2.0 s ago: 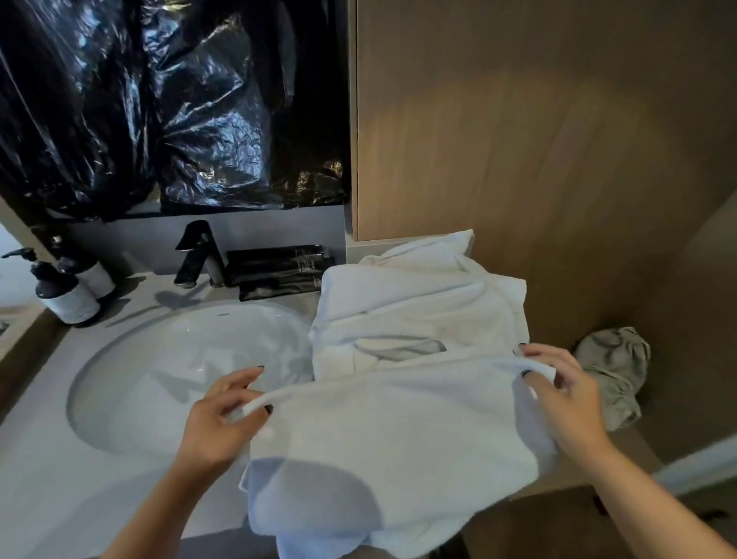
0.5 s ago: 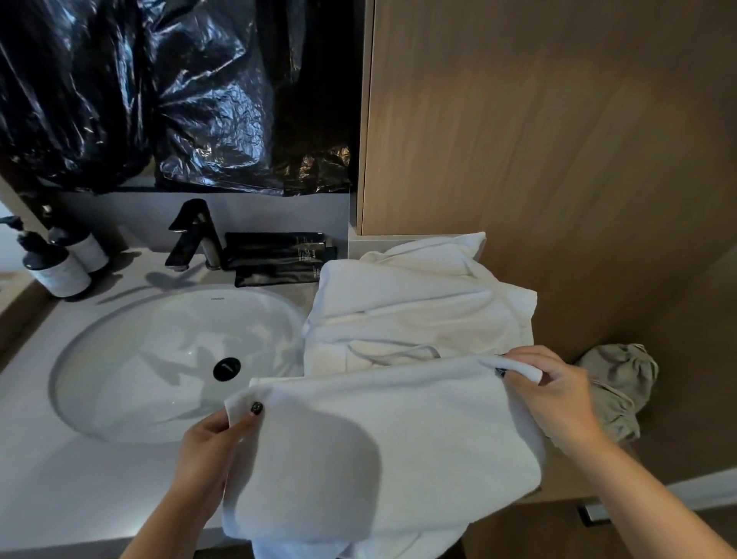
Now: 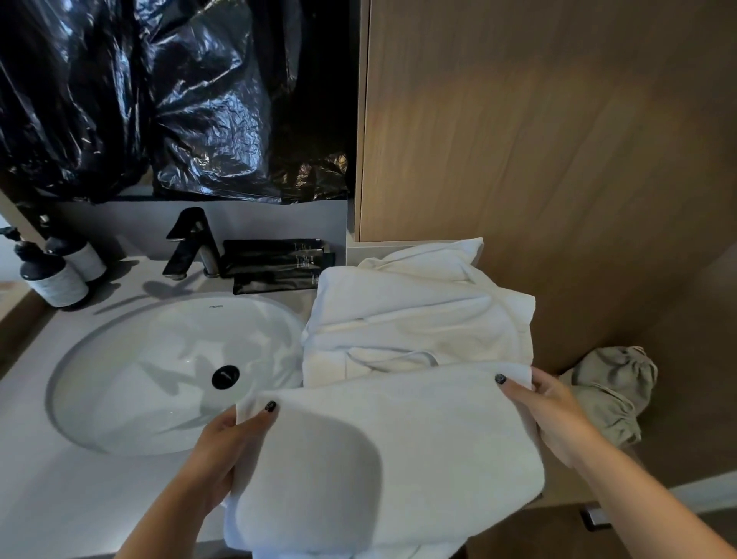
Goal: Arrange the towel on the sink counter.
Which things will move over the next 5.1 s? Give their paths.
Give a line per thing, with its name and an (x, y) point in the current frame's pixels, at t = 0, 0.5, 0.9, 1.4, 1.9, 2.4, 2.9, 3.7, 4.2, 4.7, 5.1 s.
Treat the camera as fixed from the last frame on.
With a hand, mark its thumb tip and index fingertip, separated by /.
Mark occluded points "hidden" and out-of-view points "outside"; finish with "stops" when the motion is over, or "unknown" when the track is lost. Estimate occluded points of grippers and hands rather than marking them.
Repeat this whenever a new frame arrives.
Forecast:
white hand towel: (386, 458) (427, 329) (425, 309) (422, 309) (428, 312) (430, 307) (427, 308) (422, 315) (425, 321) (442, 330) (444, 321)
left hand: (277, 410)/(283, 413) (297, 272)/(303, 287) (319, 255)/(321, 267) (406, 291)/(397, 261) (405, 296)/(397, 263) (390, 347)/(361, 311) (364, 344)/(359, 339) (334, 333)/(332, 335) (316, 348)/(327, 319) (350, 419)/(330, 372) (315, 348)/(319, 369)
right hand: (494, 381)/(497, 367) (562, 260)/(562, 258) (529, 260)/(536, 256) (431, 288)/(440, 262) (460, 289)/(477, 268) (434, 383)/(414, 334) (425, 355)/(411, 332) (459, 359)/(438, 333) (543, 392)/(513, 345) (561, 343)/(546, 334) (562, 311)/(557, 306)

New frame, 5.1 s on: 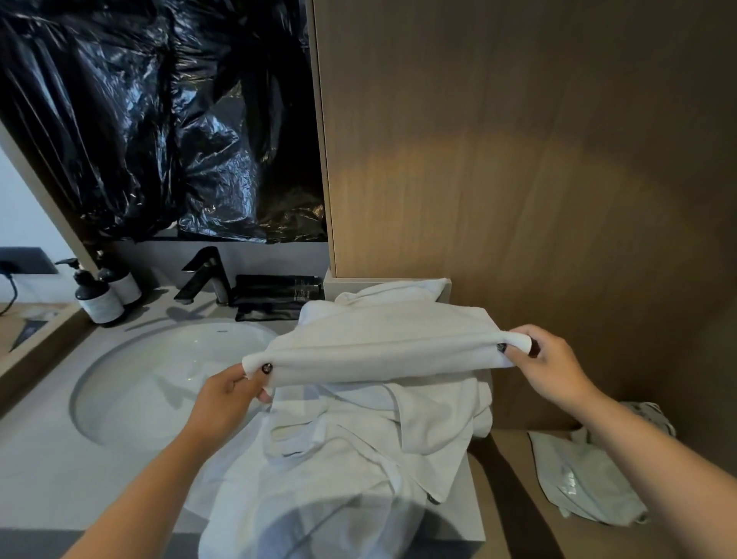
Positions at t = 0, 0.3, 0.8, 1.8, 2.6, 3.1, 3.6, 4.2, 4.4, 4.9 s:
white hand towel: (386, 348) (381, 339) (372, 337) (384, 341) (388, 352) (408, 314) (497, 276) (463, 219) (410, 222) (427, 286)
left hand: (267, 363)/(270, 382) (262, 339)/(272, 338) (260, 334)/(267, 350) (382, 318)/(372, 318) (395, 344)/(386, 334) (418, 271)/(427, 256) (494, 104)/(488, 118) outside outside outside
right hand: (505, 347)/(500, 341) (500, 325)/(500, 321) (484, 308)/(491, 308) (473, 308)/(492, 319) (452, 327)/(447, 321) (482, 176)/(487, 171) outside (433, 306)/(451, 256) (344, 454)/(400, 366) (399, 527)/(419, 474)

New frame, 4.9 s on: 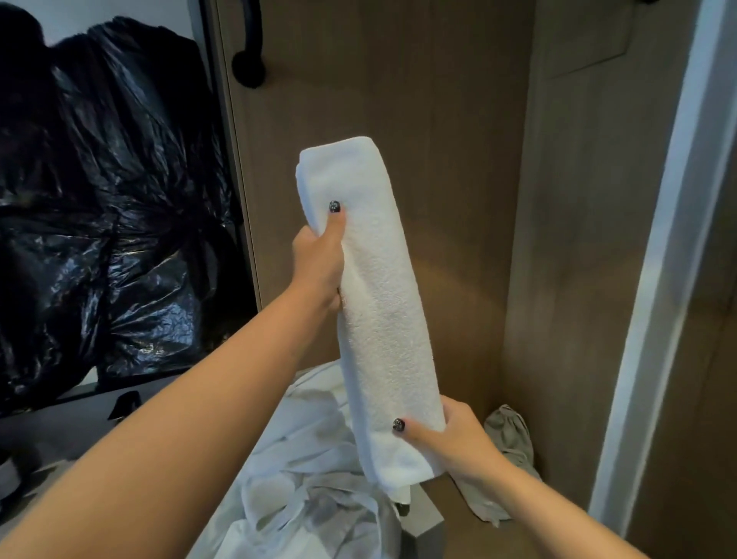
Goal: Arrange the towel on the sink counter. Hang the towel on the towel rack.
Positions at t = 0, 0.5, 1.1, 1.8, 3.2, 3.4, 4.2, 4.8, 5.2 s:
white hand towel: (378, 311) (501, 271) outside (697, 41) (619, 14) (620, 21) (629, 20) stops
left hand: (340, 203)/(347, 218) (457, 155)/(463, 174) (709, 112)/(676, 127) (665, 17)/(648, 63) (622, 51)/(604, 39) (622, 51)/(603, 41) (605, 26)/(594, 32) (606, 39)/(604, 37) outside
right hand: (396, 421)/(395, 403) (489, 220)/(489, 211) (713, 81)/(710, 77) outside outside outside outside outside outside/(630, 1)

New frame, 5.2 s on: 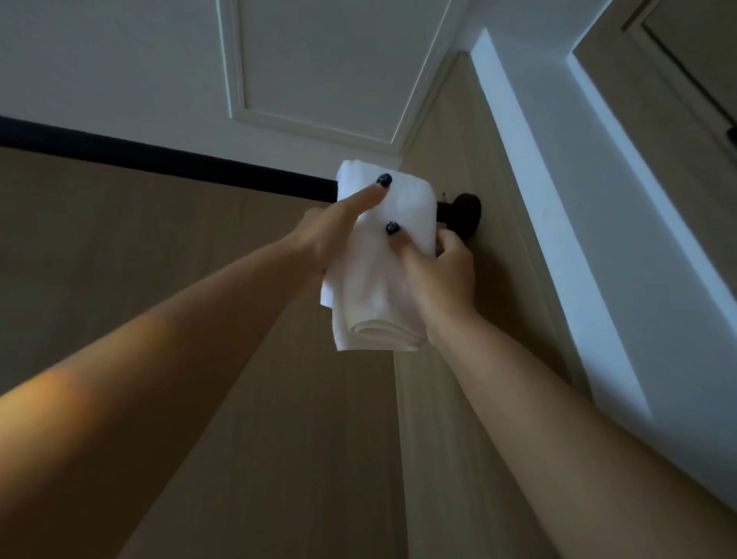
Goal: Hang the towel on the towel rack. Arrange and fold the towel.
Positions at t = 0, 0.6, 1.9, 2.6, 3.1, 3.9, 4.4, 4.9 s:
white hand towel: (380, 248) (397, 238) (427, 247) (441, 247) (477, 238) (441, 213) (441, 213) hidden
left hand: (398, 172)/(370, 216) (358, 195)/(395, 227) (428, 215)/(406, 244) (427, 254)/(416, 299) (404, 271)/(374, 322) outside unknown
right hand: (390, 226)/(408, 234) (420, 213)/(421, 224) (439, 242)/(417, 275) (458, 281)/(443, 300) (449, 362)/(450, 339) outside unknown

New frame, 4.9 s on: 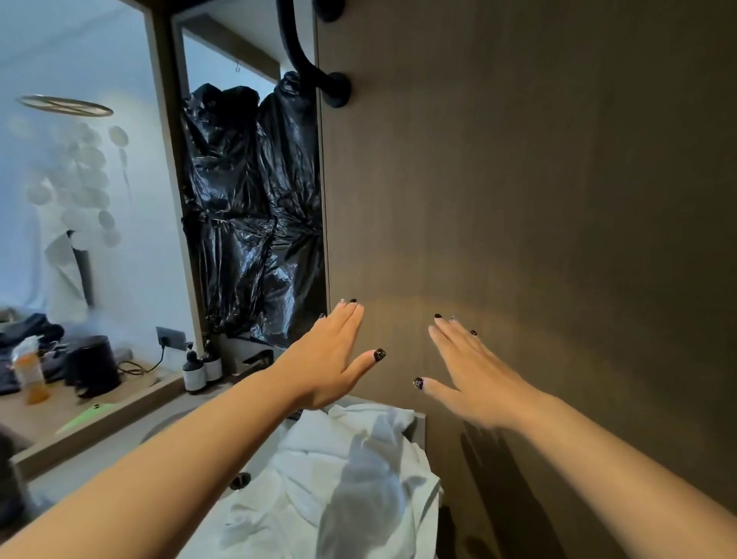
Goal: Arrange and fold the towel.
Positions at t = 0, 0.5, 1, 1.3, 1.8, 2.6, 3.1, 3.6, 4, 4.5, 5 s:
white hand towel: (317, 519) (317, 519) (317, 519) (317, 519) (317, 519) outside (211, 535) (211, 451) (227, 432) (261, 433) (248, 448)
left hand: (380, 350)/(360, 302) (346, 391)/(335, 349) (307, 420)/(306, 383) (291, 448)/(295, 416) (265, 500)/(277, 465) (217, 442)/(225, 443) (197, 413)/(203, 429) (183, 353)/(193, 358) (223, 322)/(207, 337) (245, 306)/(223, 316) (254, 336)/(263, 326)
right hand: (418, 376)/(429, 318) (381, 402)/(392, 353) (338, 435)/(356, 397) (302, 459)/(323, 433) (308, 515)/(307, 501) (226, 518)/(275, 472) (281, 492)/(282, 493) (257, 363)/(260, 355) (277, 349)/(280, 371) (340, 372)/(334, 396) (270, 329)/(275, 346)

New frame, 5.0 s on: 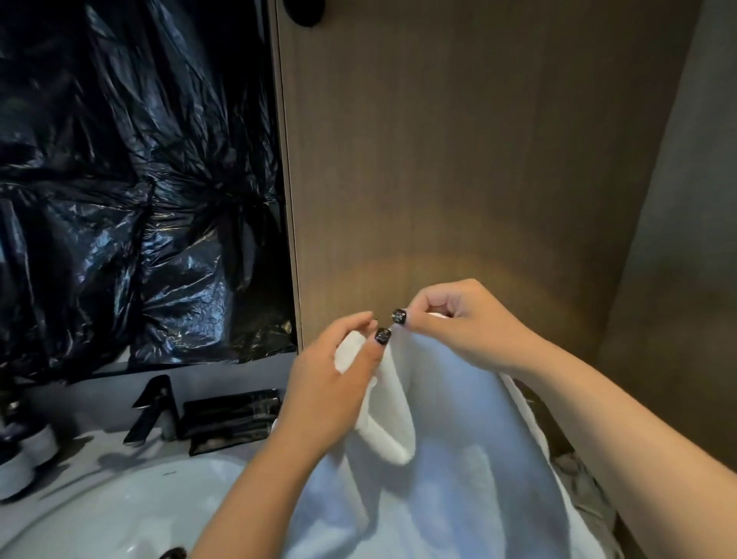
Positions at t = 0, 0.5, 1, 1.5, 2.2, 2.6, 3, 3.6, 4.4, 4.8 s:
white hand towel: (426, 461) (402, 473) (400, 466) (417, 493) (461, 488) (567, 522) (582, 505) (486, 514) outside outside
left hand: (387, 330)/(380, 315) (318, 363)/(330, 376) (315, 354)/(304, 322) (388, 370)/(391, 384) (402, 360)/(384, 347) (529, 369)/(526, 356) (576, 362)/(592, 379) (457, 403)/(471, 387) outside outside
right hand: (397, 315)/(406, 334) (419, 362)/(449, 377) (441, 346)/(439, 349) (440, 389)/(434, 382) (588, 384)/(559, 372) (659, 401)/(630, 401) (632, 402)/(631, 416) (478, 390)/(482, 394) outside outside

